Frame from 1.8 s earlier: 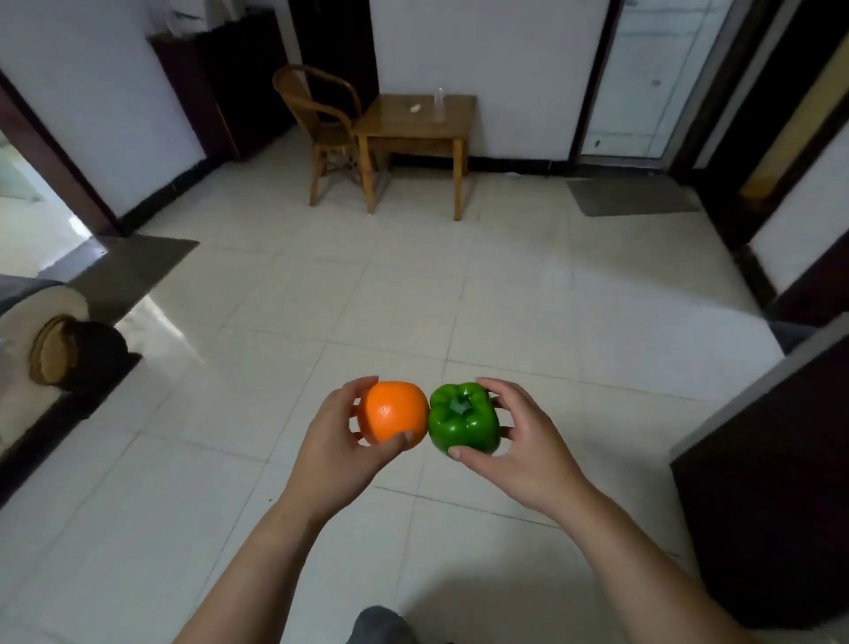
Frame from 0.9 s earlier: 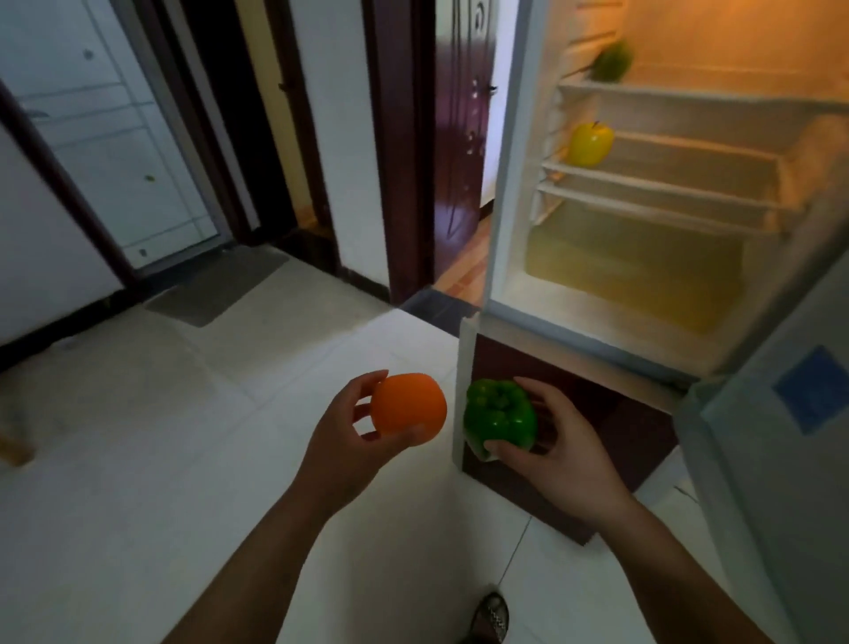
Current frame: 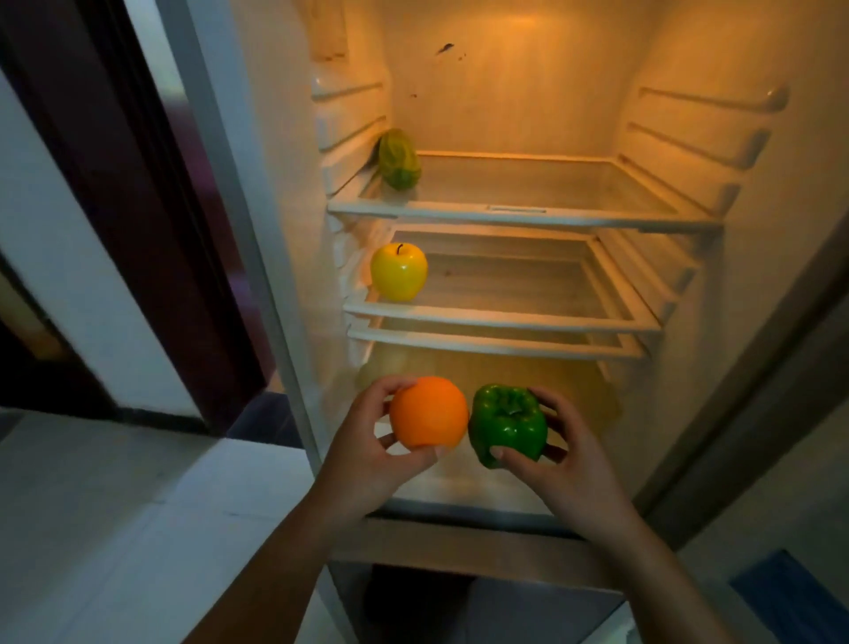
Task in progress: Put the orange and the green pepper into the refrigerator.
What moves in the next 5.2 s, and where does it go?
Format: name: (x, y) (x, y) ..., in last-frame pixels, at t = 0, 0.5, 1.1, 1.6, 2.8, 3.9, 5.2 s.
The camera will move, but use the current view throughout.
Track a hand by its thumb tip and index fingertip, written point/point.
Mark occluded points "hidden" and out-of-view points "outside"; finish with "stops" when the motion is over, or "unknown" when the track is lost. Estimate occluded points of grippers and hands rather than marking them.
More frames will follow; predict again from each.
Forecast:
orange: (428, 414) (439, 328) (446, 294) (435, 275) (430, 273) (496, 291) (474, 270)
green bell pepper: (508, 424) (513, 347) (540, 296) (516, 169) (447, 144) stops
yellow apple: (398, 271) (398, 271) (398, 271) (398, 271) (398, 271) (401, 271) (421, 246)
left hand: (441, 453)/(416, 382) (442, 352)/(424, 292) (461, 322)/(432, 262) (443, 296)/(418, 243) (436, 286)/(413, 243) (422, 287)/(389, 245) (425, 267)/(402, 224)
right hand: (494, 457)/(523, 388) (491, 367)/(529, 313) (523, 316)/(557, 257) (494, 176)/(537, 116) (479, 207)/(501, 164) (484, 314)/(516, 267) (463, 274)/(491, 250)

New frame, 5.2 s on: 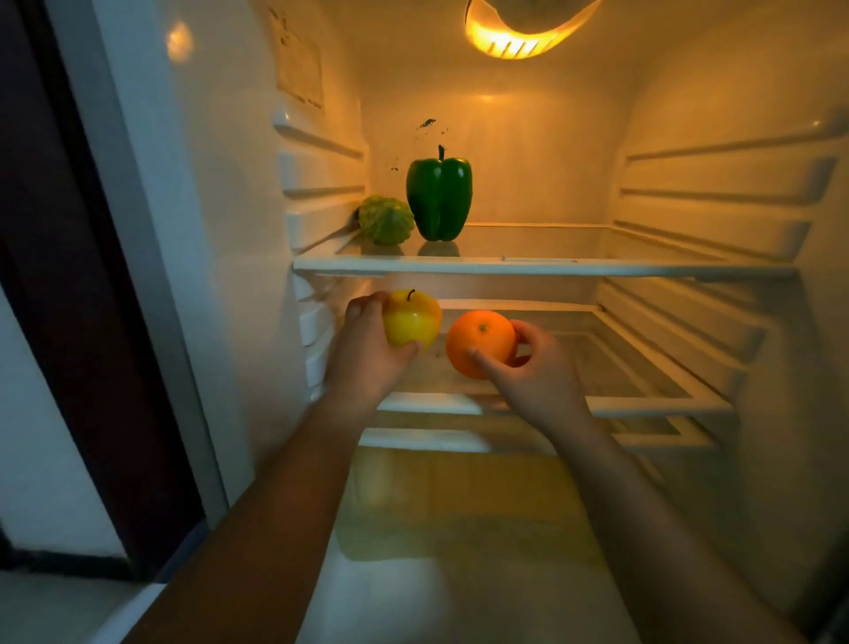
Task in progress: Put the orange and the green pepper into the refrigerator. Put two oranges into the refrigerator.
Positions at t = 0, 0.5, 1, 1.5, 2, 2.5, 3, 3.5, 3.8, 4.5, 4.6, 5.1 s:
orange: (482, 343) (486, 337) (471, 322) (471, 322) (471, 322) (471, 322) hidden hidden hidden hidden hidden hidden
left hand: (419, 342)/(388, 292) (418, 340)/(386, 294) (413, 341)/(380, 293) (421, 339)/(385, 293) (439, 393)/(422, 352) outside unknown
right hand: (471, 347)/(502, 317) (469, 353)/(506, 306) (454, 332)/(486, 298) (471, 341)/(509, 302) (497, 416)/(532, 374) outside unknown

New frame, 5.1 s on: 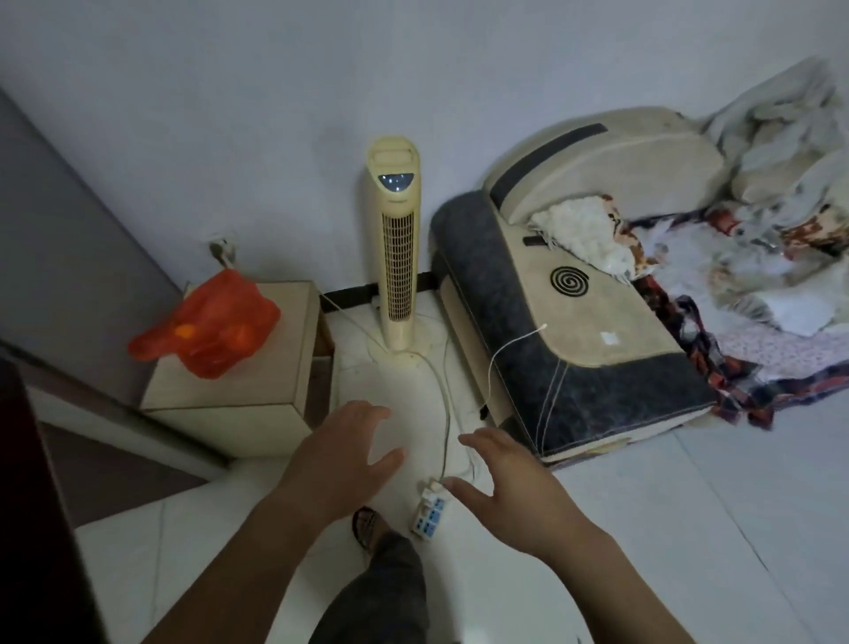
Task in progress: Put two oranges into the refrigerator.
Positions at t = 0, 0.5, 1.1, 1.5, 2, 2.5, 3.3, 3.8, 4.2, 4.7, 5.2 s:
orange: hidden (241, 339) (241, 339) (241, 339) (241, 339) (241, 339) (236, 340) (245, 346) (240, 343) (245, 348) (226, 328)
left hand: (408, 443)/(393, 403) (279, 291)/(267, 277) (145, 248)/(140, 271) (182, 297)/(177, 305) (215, 326)/(223, 341) (194, 313)/(198, 319) (201, 333)/(199, 330) (195, 314)/(189, 311) (197, 312)/(188, 304) (204, 327)/(180, 316) (196, 319)/(165, 311)
right hand: (441, 475)/(452, 426) (311, 306)/(320, 285) (186, 242)/(187, 238) (183, 293)/(190, 289) (229, 321)/(230, 319) (207, 305)/(205, 303) (219, 332)/(211, 323) (233, 334)/(222, 330) (219, 330)/(218, 325) (226, 337)/(221, 331) (206, 319)/(200, 306)

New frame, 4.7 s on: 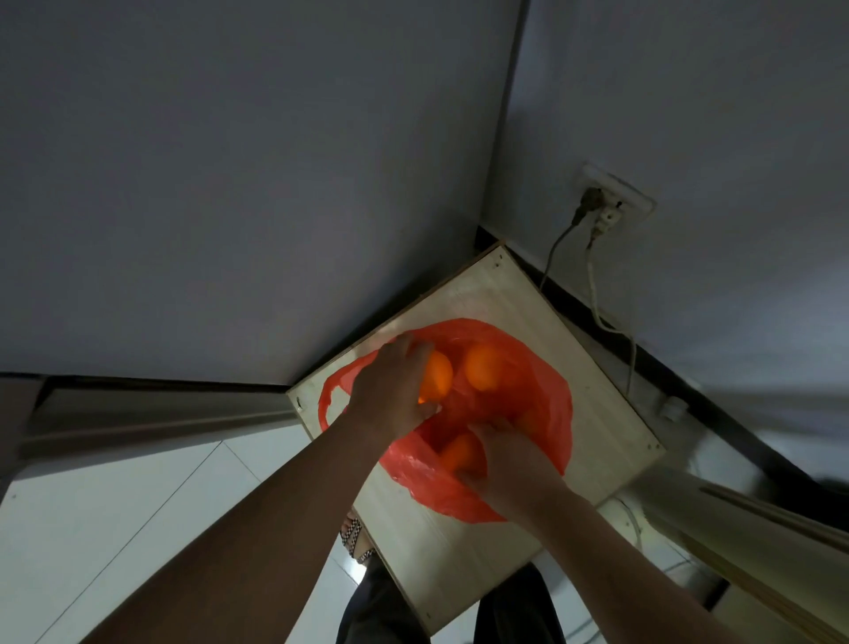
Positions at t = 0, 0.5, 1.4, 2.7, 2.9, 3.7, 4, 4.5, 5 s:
orange: (431, 374) (423, 395) hidden hidden hidden hidden hidden hidden hidden
orange: (464, 455) (470, 437) outside hidden hidden hidden hidden hidden hidden
left hand: (444, 404)/(436, 337) (441, 430)/(418, 347) outside unknown
right hand: (452, 464)/(460, 416) (452, 449)/(471, 384) outside/(512, 597) unknown

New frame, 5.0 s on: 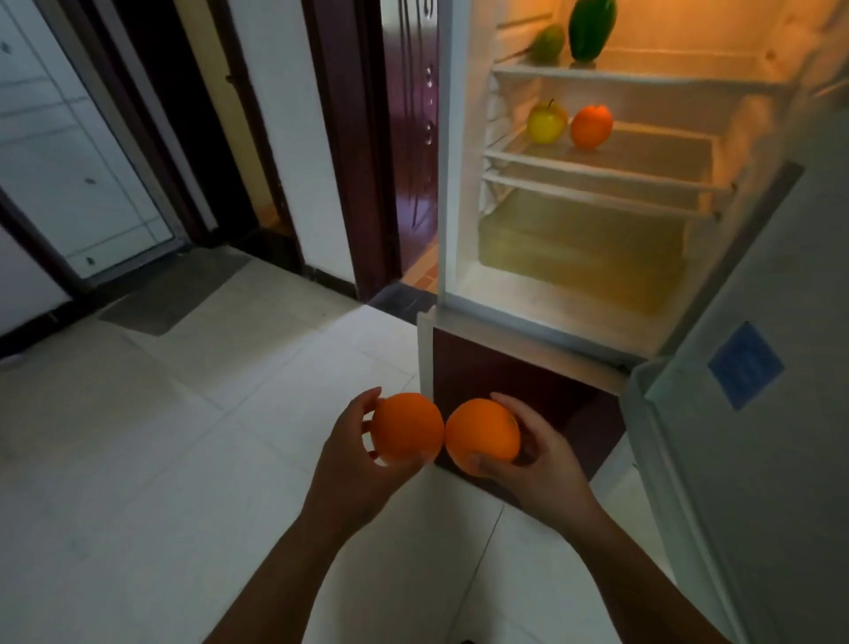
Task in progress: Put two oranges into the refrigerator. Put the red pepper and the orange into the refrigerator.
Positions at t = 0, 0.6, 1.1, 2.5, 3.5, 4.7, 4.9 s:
orange: (407, 429) (491, 229) (530, 143) (536, 127) (533, 121) hidden hidden
orange: (483, 436) (533, 246) (574, 161) (579, 128) (577, 129) hidden hidden
left hand: (430, 453)/(382, 386) (499, 249)/(490, 204) (534, 156)/(537, 124) (549, 135)/(529, 108) (536, 146)/(519, 109) (490, 423)/(523, 430) (486, 568)/(531, 587)
right hand: (467, 463)/(494, 393) (524, 254)/(558, 225) (559, 168)/(601, 151) (565, 138)/(601, 112) (569, 145)/(601, 117) (488, 453)/(532, 474) (471, 616)/outside

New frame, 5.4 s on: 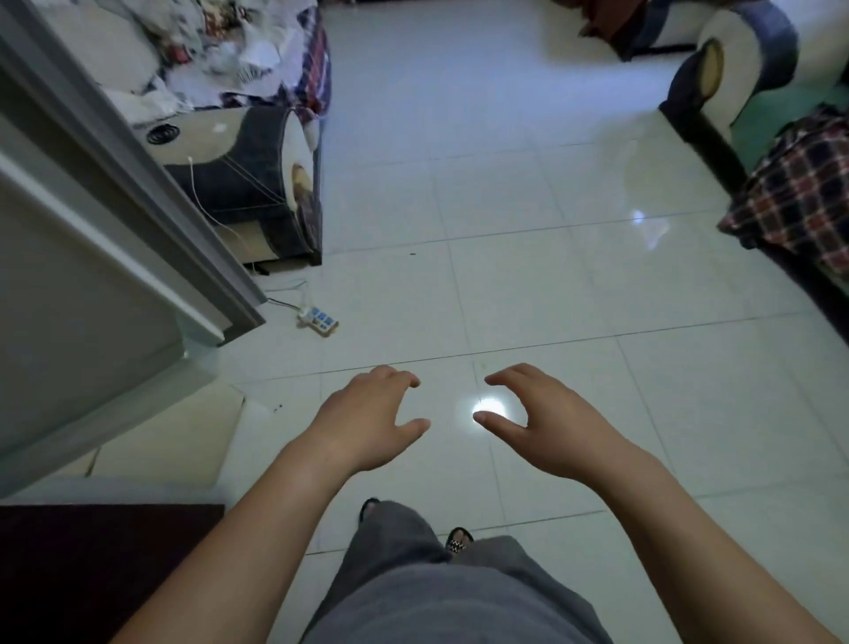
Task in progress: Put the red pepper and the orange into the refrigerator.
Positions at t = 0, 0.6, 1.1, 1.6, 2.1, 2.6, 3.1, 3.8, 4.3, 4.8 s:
left hand: (432, 413)/(423, 373) (376, 165)/(367, 147) (280, 128)/(260, 121) (224, 78)/(196, 80) (89, 146)/(58, 161) outside outside outside outside (30, 394)/(19, 412)
right hand: (473, 408)/(481, 371) (392, 160)/(393, 151) (309, 101)/(304, 104) (240, 84)/(225, 91) (120, 130)/(103, 140) outside outside outside outside outside

